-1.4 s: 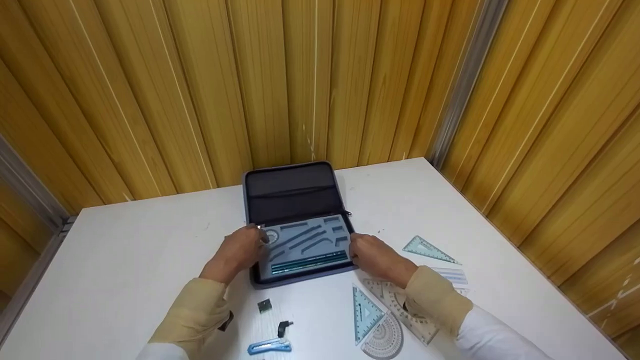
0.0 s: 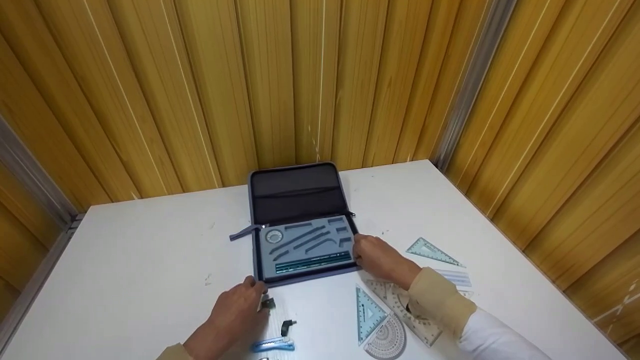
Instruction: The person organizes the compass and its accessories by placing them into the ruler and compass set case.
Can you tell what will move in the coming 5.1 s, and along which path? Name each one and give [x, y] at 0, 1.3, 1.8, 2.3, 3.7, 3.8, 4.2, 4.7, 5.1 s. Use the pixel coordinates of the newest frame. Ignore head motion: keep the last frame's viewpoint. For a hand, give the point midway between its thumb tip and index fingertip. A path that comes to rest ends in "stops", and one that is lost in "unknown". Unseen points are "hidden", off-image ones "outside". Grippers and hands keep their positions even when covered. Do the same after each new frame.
small dark pencil sharpener: [268, 303] [289, 274] [316, 240] [334, 228] [343, 229] stops
left hand: [271, 303] [293, 280] [322, 246] [337, 232] [343, 234] [341, 234] [334, 231] [311, 247] [294, 282]

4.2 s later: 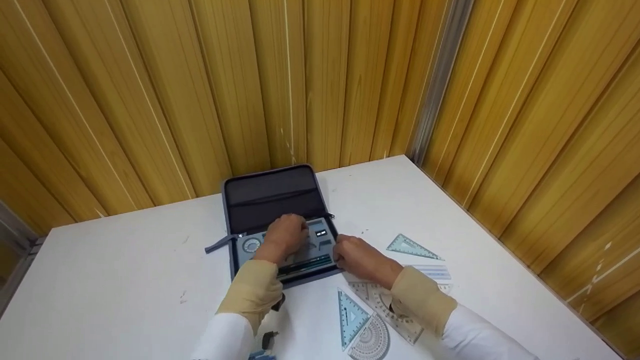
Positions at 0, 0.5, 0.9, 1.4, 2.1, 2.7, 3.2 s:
black angled compass attachment: [268, 338] [268, 338] [268, 338] [268, 338] [268, 334] [273, 331] [294, 285]
left hand: [312, 235] [289, 254] [273, 293] [267, 330] [281, 341] [278, 338] [302, 293]

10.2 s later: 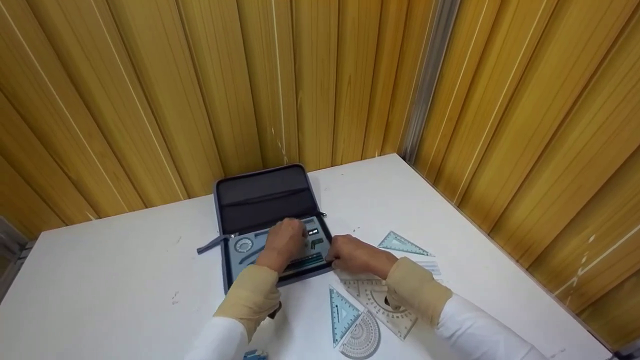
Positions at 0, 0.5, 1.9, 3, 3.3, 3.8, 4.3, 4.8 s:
blue plastic lead case: [254, 355] [254, 355] [251, 357] [262, 293] [275, 262] [287, 245] [295, 243] [296, 245]
left hand: [310, 240] [276, 255] outside [257, 303] [271, 270] [285, 254] [293, 252] [294, 252]

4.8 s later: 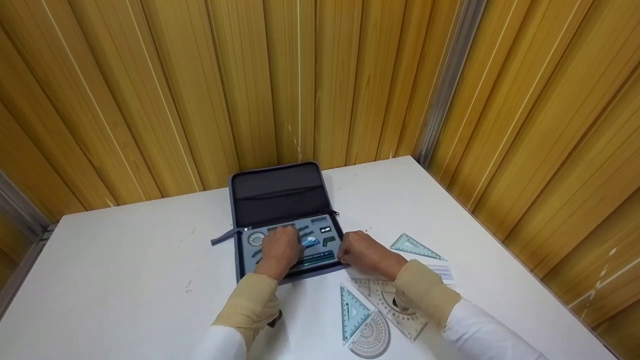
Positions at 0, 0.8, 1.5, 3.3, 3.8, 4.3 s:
left hand: [306, 248] [303, 251] [280, 261] unknown

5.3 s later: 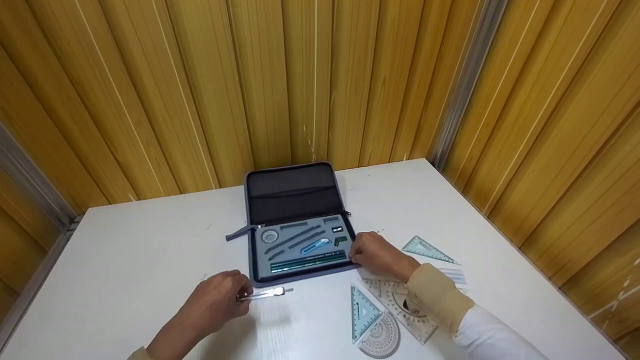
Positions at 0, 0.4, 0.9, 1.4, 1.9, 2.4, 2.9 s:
silver metal drawing compass: [263, 294] [281, 268] [293, 245] [301, 239] [307, 239] [308, 239] [304, 242]
left hand: [252, 305] [271, 278] [282, 257] [294, 252] [300, 251] [303, 247] [294, 248]

